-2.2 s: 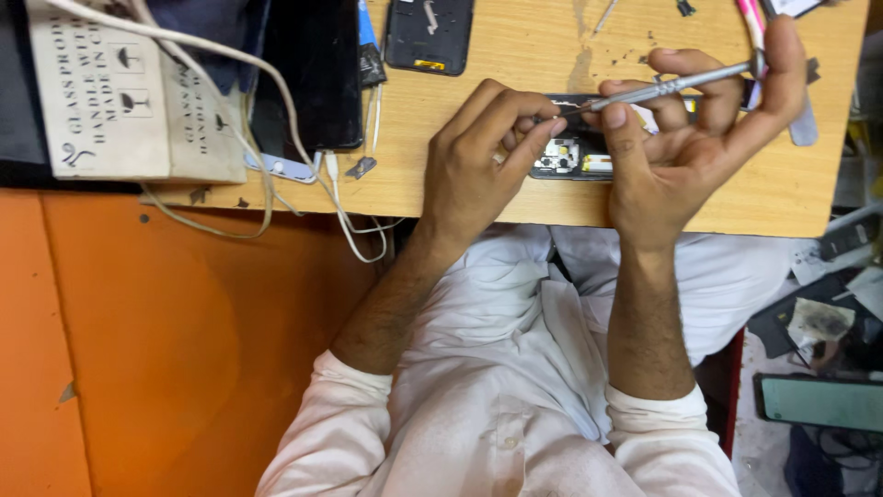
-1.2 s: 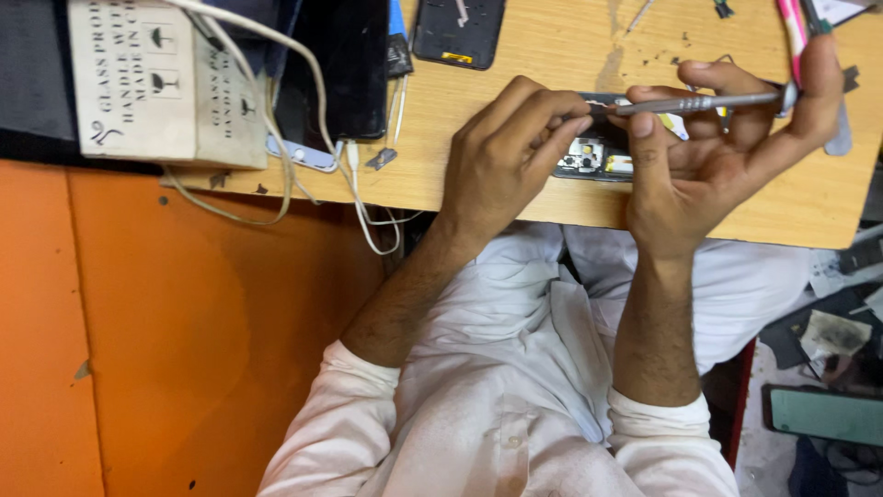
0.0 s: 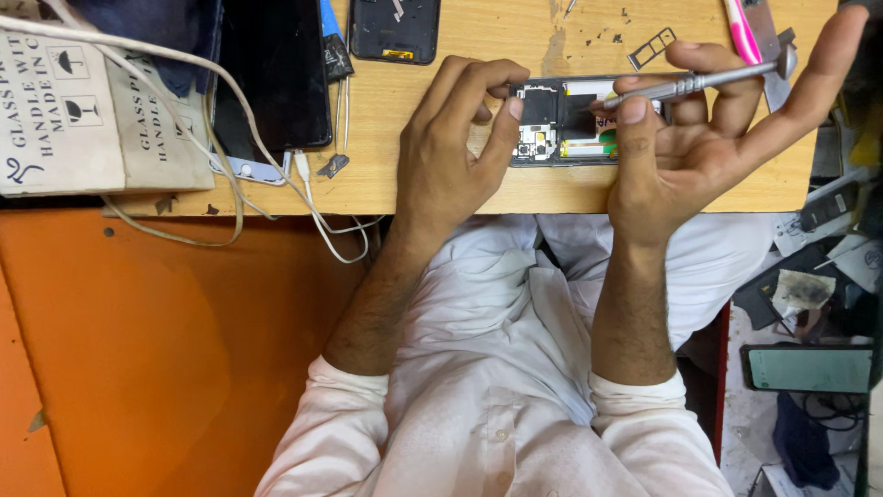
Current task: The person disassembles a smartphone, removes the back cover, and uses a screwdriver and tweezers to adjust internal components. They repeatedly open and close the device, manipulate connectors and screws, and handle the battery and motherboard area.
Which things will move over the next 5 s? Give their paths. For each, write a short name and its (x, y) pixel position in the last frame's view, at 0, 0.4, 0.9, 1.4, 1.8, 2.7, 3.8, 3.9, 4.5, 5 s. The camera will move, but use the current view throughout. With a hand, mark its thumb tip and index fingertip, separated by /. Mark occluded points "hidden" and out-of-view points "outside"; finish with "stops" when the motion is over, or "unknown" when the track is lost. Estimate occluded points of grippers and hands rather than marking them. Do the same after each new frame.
silver precision screwdriver: (693, 84) (635, 121) (605, 124) (566, 106) (571, 94) outside (626, 54) (629, 57) (628, 62) (622, 72)
left hand: (517, 106)/(519, 77) (503, 123)/(528, 109) (504, 122)/(528, 110) (503, 120)/(523, 108) (514, 136)/(518, 96) (536, 163)/(525, 110) (533, 122)/(523, 105) (532, 121)/(521, 107) (533, 123)/(521, 111) (532, 121)/(526, 106)
right hand: (627, 103)/(805, 64) (587, 132)/(715, 84) (569, 135)/(671, 77) (545, 118)/(576, 73) (550, 112)/(575, 57) outside (570, 89)/outside (571, 88)/outside (577, 88)/(740, 8) (571, 102)/(723, 22)

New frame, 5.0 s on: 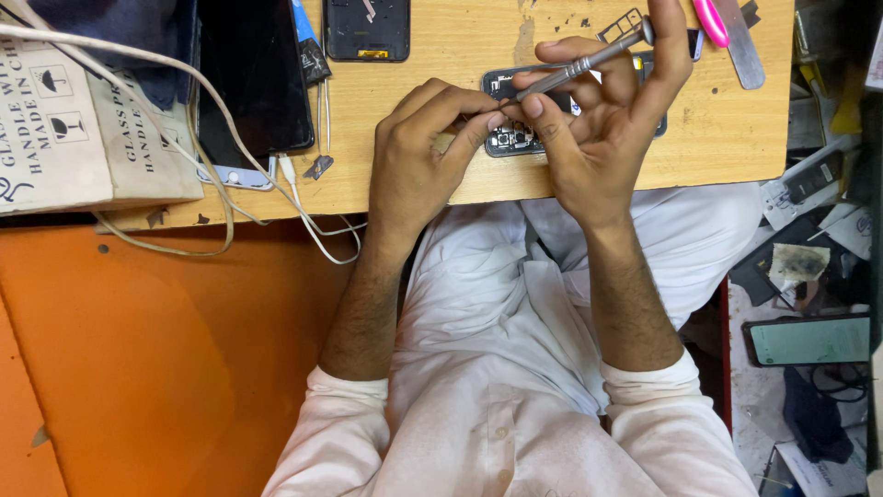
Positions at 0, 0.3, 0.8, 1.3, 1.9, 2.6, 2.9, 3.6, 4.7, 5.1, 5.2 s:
silver precision screwdriver: (579, 66) (635, 69) (594, 110) (603, 101) (608, 104) (606, 111) (604, 109) (602, 115) (572, 112) (586, 106) (587, 105)
left hand: (500, 119)/(493, 104) (510, 132)/(495, 90) (508, 156)/(504, 105) (514, 160)/(510, 111) (521, 159)/(504, 146) (517, 158)/(502, 145) (517, 157)/(501, 145) (523, 164)/(502, 127) (521, 167)/(512, 113) stops
right hand: (535, 97)/(665, 13) (570, 93)/(724, 36) (558, 131)/(653, 43) (563, 123)/(697, 22) (554, 121)/(708, 54) (559, 132)/(699, 66) (552, 125)/(701, 63) (555, 128)/(700, 74) (548, 125)/(604, 63) (559, 119)/(645, 57) (560, 119)/(646, 56)

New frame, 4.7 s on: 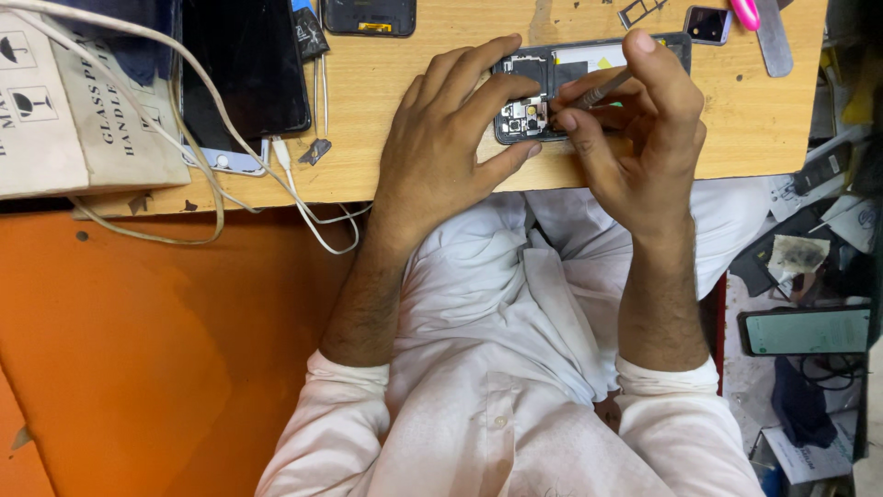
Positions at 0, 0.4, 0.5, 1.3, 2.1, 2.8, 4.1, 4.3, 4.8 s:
silver precision screwdriver: (597, 94) (612, 86) (613, 86) (618, 80) (607, 88) (566, 112) (560, 99) (564, 113) (667, 3)
right hand: (566, 107)/(642, 37) (579, 100)/(687, 32) (580, 101)/(688, 31) (585, 100)/(690, 26) (576, 104)/(672, 28) (546, 123)/(595, 80) (556, 122)/(578, 66) (551, 130)/(565, 72) (615, 50)/outside

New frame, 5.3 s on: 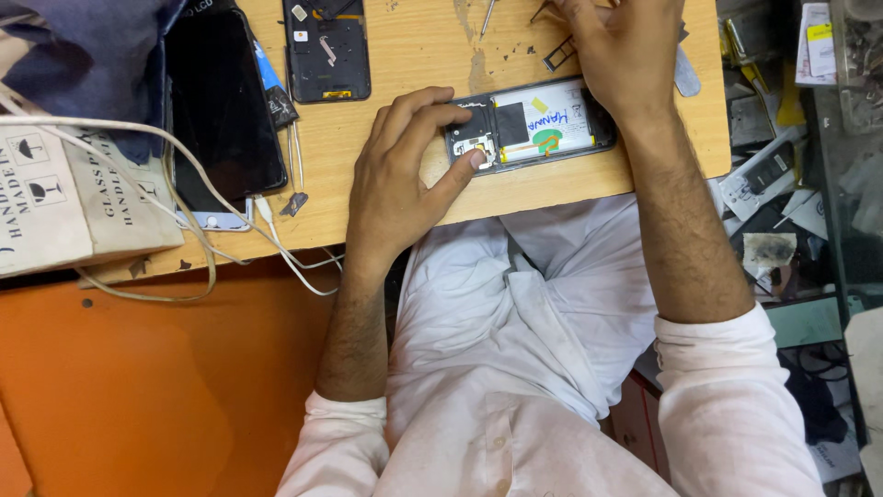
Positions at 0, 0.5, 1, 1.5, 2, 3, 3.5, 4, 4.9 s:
silver precision screwdriver: (551, 65) (542, 73) (546, 84) (541, 87) (544, 88) (544, 94) (560, 110) (530, 125) (530, 124)
left hand: (479, 157)/(460, 117) (466, 144)/(451, 119) (464, 144)/(455, 135) (463, 142)/(455, 140) (463, 142)/(457, 141) (463, 144)/(457, 143) (453, 135)/(450, 129) (456, 139)/(453, 130) (457, 143)/(452, 134)

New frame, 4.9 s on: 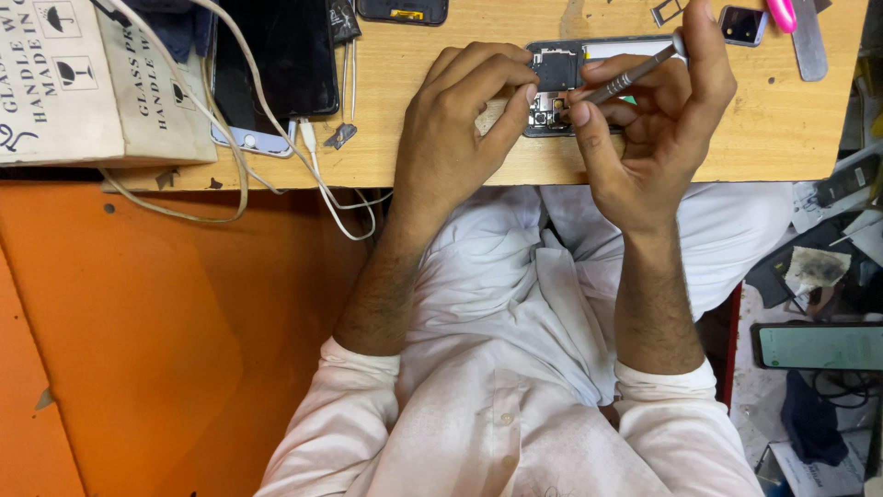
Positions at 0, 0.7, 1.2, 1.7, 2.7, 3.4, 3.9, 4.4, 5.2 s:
silver precision screwdriver: (624, 81) (579, 109) (571, 104) hidden hidden hidden hidden hidden (634, 29)
right hand: (583, 102)/(699, 29) (554, 117)/(612, 77) (553, 113)/(583, 72) (545, 119)/(556, 74) (562, 114)/(582, 64) (554, 118)/(575, 66) (548, 117)/(575, 59) (558, 117)/(577, 77) (595, 57)/outside

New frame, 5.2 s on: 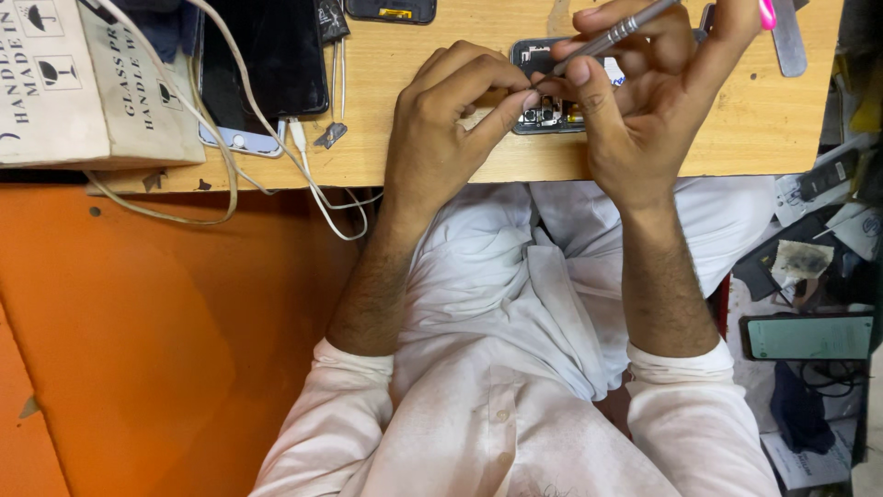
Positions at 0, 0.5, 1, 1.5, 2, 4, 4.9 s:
silver precision screwdriver: (621, 29) (626, 31) (620, 41) (629, 8) outside outside outside
left hand: (532, 97)/(519, 88) (533, 97)/(522, 89) (532, 97)/(522, 88) (538, 104)/(519, 52) (518, 93)/(523, 54) (533, 12)/(509, 9) (534, 25)/(515, 14)
right hand: (584, 57)/outside (586, 56)/outside (577, 56)/outside (620, 24)/outside (601, 19)/outside outside outside

